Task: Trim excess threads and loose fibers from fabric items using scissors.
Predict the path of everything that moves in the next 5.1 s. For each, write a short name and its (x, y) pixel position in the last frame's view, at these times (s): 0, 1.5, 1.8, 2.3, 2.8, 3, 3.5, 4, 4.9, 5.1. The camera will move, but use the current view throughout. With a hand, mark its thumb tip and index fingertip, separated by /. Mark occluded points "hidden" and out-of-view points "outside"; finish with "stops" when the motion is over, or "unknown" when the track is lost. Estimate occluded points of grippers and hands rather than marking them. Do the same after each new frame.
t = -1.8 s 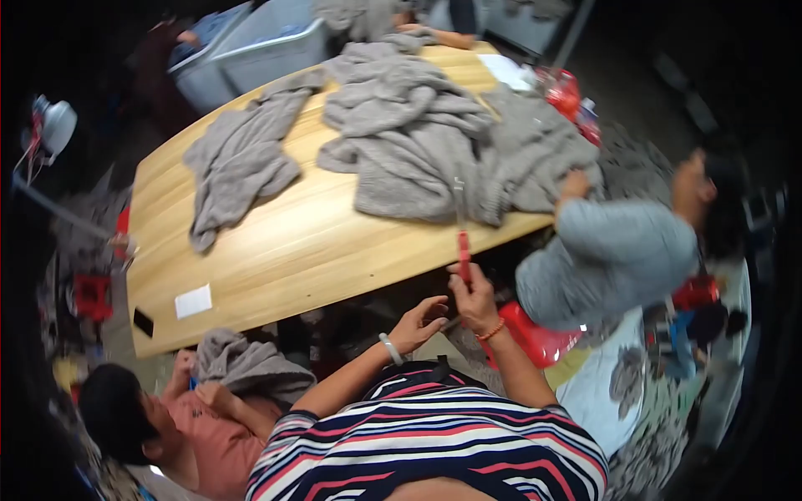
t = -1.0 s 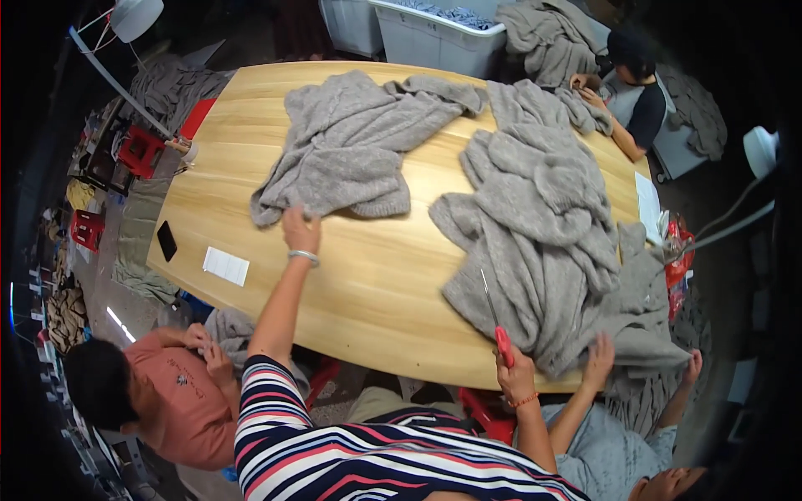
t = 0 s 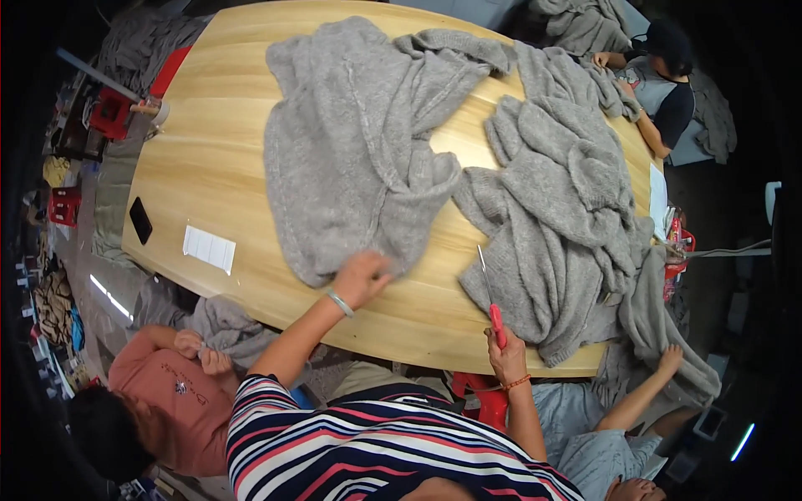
red-handled scissors: (494, 307) (511, 333) (504, 331) (498, 327) (502, 329) (509, 333) (504, 329) (508, 343) (510, 333) (509, 333)
grey knit cardigan: (363, 175) (434, 162) (425, 167) (410, 171) (405, 160) (433, 160) (466, 201) (492, 193) (477, 204) (472, 202)
left hand: (386, 284)/(389, 264) (419, 265)/(425, 235) (377, 242)/(344, 226) (367, 248)/(345, 229) (346, 171)/(333, 169) (443, 261)/(427, 235) (457, 218)/(450, 208) (478, 207)/(475, 167) (420, 280)/(415, 261) (419, 277)/(414, 256)
right hand: (491, 335)/(491, 334) (510, 358)/(511, 353) (506, 355)/(507, 353) (501, 355)/(501, 348) (506, 356)/(505, 354) (508, 359)/(509, 356) (505, 356)/(507, 347) (506, 368)/(509, 365) (511, 360)/(513, 356) (510, 358)/(512, 355)

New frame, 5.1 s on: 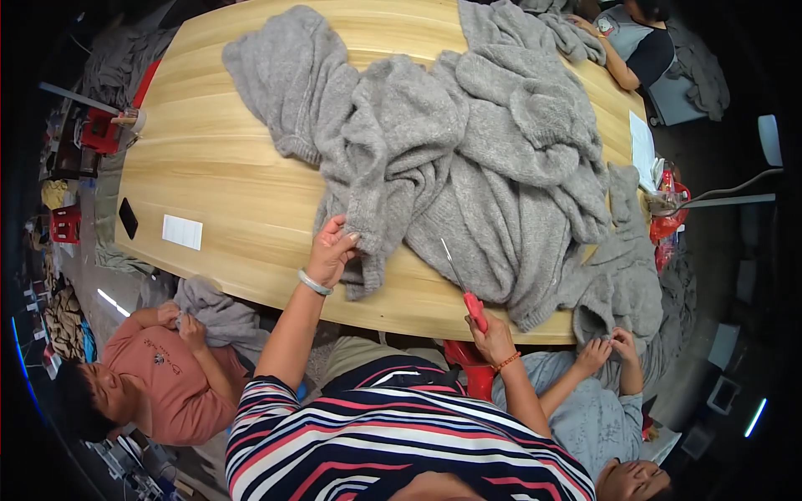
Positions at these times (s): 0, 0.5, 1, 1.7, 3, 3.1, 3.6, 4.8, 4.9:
red-handled scissors: (467, 293) (463, 301) (449, 305) (449, 312) (513, 342) (526, 337) (535, 314) (507, 331) (512, 334)
grey knit cardigan: (388, 150) (386, 154) (383, 149) (383, 138) (570, 119) (570, 124) (597, 123) (499, 174) (499, 173)
left hand: (353, 236)/(349, 216) (365, 264)/(368, 250) (370, 242)/(374, 233) (338, 193)/(339, 160) (542, 137)/(558, 101) (516, 145)/(528, 125) (564, 158)/(578, 127) (427, 243)/(422, 223) (432, 241)/(428, 226)
right hand: (470, 321)/(474, 317) (468, 330)/(470, 319) (460, 335)/(465, 329) (454, 342)/(459, 338) (507, 357)/(506, 359) (519, 351)/(517, 353) (529, 329)/(529, 329) (500, 354)/(510, 350) (504, 354)/(513, 351)

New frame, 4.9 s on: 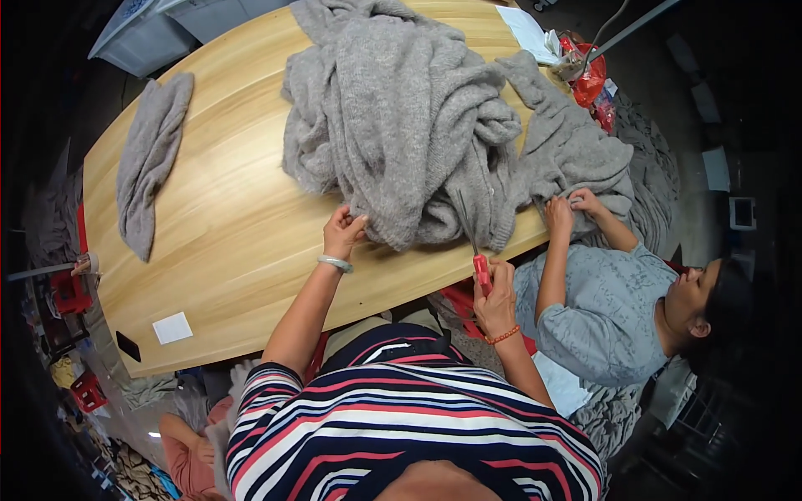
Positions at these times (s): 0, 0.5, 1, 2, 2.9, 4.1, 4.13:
red-handled scissors: (477, 256) (459, 262) (447, 270) (444, 267) (434, 271) (402, 233) (402, 231)
grey knit cardigan: (388, 125) (372, 137) (376, 130) (392, 122) (389, 122) (383, 115) (384, 113)
left hand: (363, 216)/(356, 205) (302, 221)/(307, 197) (297, 216)/(294, 191) (400, 203)/(393, 190) (379, 199)/(384, 191) (332, 145)/(332, 139) (330, 138)/(330, 132)
right hand: (480, 278)/(488, 271) (464, 287)/(471, 275) (458, 295)/(462, 281) (465, 300)/(467, 287) (456, 304)/(455, 288) (430, 263)/(424, 239) (429, 261)/(423, 237)

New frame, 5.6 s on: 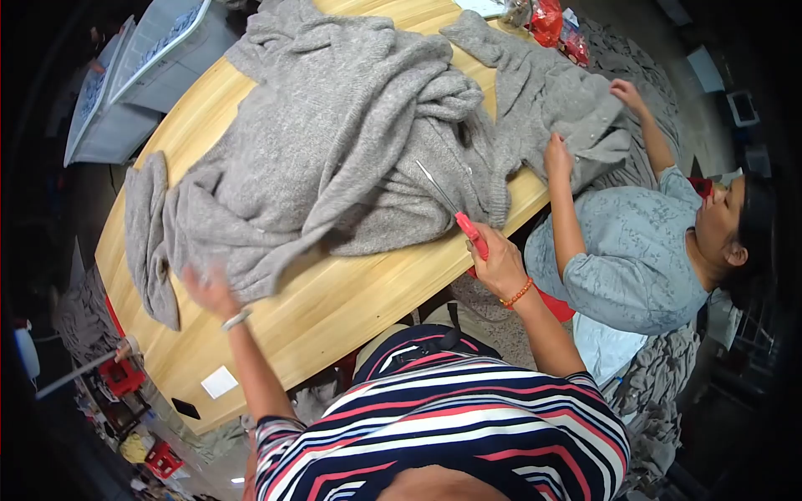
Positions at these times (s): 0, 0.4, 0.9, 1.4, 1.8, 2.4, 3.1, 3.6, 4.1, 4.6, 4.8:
red-handled scissors: (459, 215) (465, 226) (470, 228) (444, 232) (365, 221) (372, 209) (372, 206) (391, 217) (422, 208) (454, 205) (443, 196)
grey knit cardigan: (294, 169) (268, 190) (265, 191) (243, 203) (230, 197) (225, 195) (217, 187) (234, 217) (158, 295) stops
grey knit cardigan: hidden hidden (312, 72) (312, 72) (312, 72) (312, 72) (312, 72) (312, 72) (312, 72) (284, 97) (310, 150)
left hand: (219, 264)/(197, 264) (351, 138)/(351, 127) (264, 195)/(239, 178) (268, 216)/(261, 196) (297, 191)/(300, 184) (311, 167)/(312, 159) (312, 157)/(305, 153) (196, 250)/(183, 239) (218, 245)/(190, 234) (243, 106)/(252, 88) (239, 226)/(243, 211)
right hand: (474, 243)/(475, 226) (479, 254)/(478, 235) (483, 257)/(482, 235) (466, 255)/(459, 233) (402, 243)/(399, 228) (406, 232)/(403, 217) (405, 227)/(406, 216) (418, 243)/(416, 227) (446, 237)/(446, 220) (469, 234)/(470, 218) (464, 225)/(463, 209)

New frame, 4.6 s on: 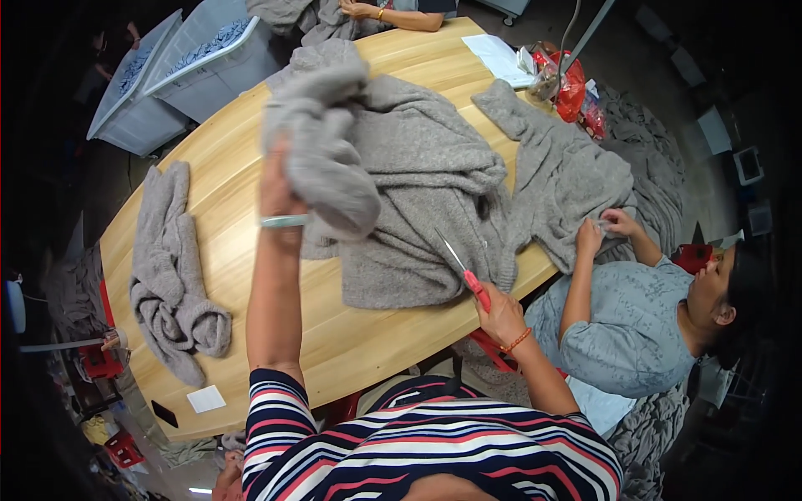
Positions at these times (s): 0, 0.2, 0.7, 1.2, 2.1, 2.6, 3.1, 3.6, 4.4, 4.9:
red-handled scissors: (466, 272) (456, 263) (438, 264) (402, 291) (388, 301) (383, 273) (408, 285) (390, 320) (403, 333) (390, 323)
grey knit cardigan: (320, 144) (336, 199) (326, 226) (341, 242) (325, 256) (323, 250) (309, 255) (313, 246) (318, 247) (307, 237)
left hand: (287, 152)/(295, 134) (261, 262)/(265, 248) (324, 313)/(297, 299) (410, 329)/(418, 315) (291, 327)/(286, 330) (298, 308)/(303, 305) (310, 292)/(314, 281) (324, 284)/(325, 274) (321, 287)/(329, 278) (319, 264)/(287, 260)
right hand: (477, 300)/(479, 285) (473, 292)/(474, 276) (454, 291)/(450, 274) (423, 309)/(410, 288) (413, 316)/(401, 299) (405, 293)/(397, 278) (425, 312)/(421, 301) (418, 336)/(418, 325) (431, 348)/(429, 337) (416, 340)/(407, 323)

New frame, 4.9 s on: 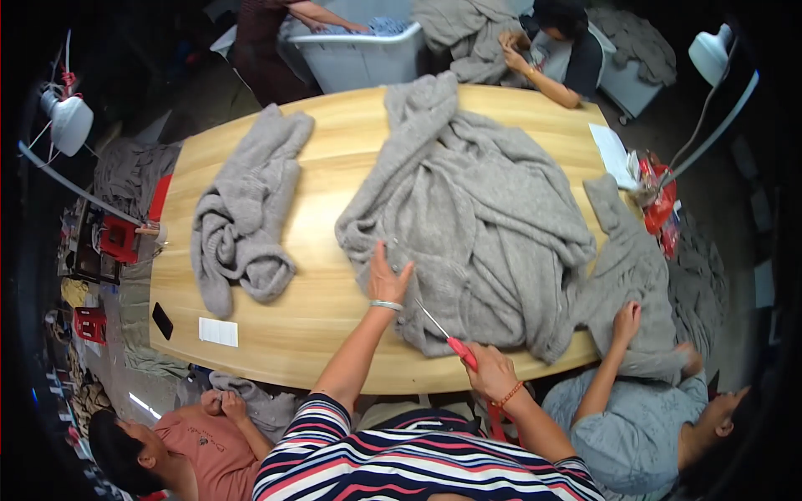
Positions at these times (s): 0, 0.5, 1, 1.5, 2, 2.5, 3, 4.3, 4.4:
red-handled scissors: (450, 339) (445, 307) (462, 331) (484, 337) (468, 311) (478, 332) (451, 334) (427, 339) (423, 340)
grey knit cardigan: (411, 232) (404, 230) (409, 228) (415, 228) (378, 271) (370, 279) (368, 288) (339, 292) (340, 292)
left hand: (405, 261)/(378, 243) (390, 273)/(393, 273) (379, 274)/(372, 271) (373, 197)/(379, 195) (306, 324)/(291, 311) (344, 275)/(346, 264) (346, 302)/(341, 290) (324, 296)/(312, 283) (327, 298)/(317, 289)
right hand: (466, 364)/(464, 345) (460, 337)/(461, 328) (472, 353)/(473, 339) (490, 360)/(493, 345) (478, 336)/(478, 320) (482, 359)/(483, 341) (461, 358)/(461, 342) (447, 360)/(441, 342) (443, 359)/(437, 343)

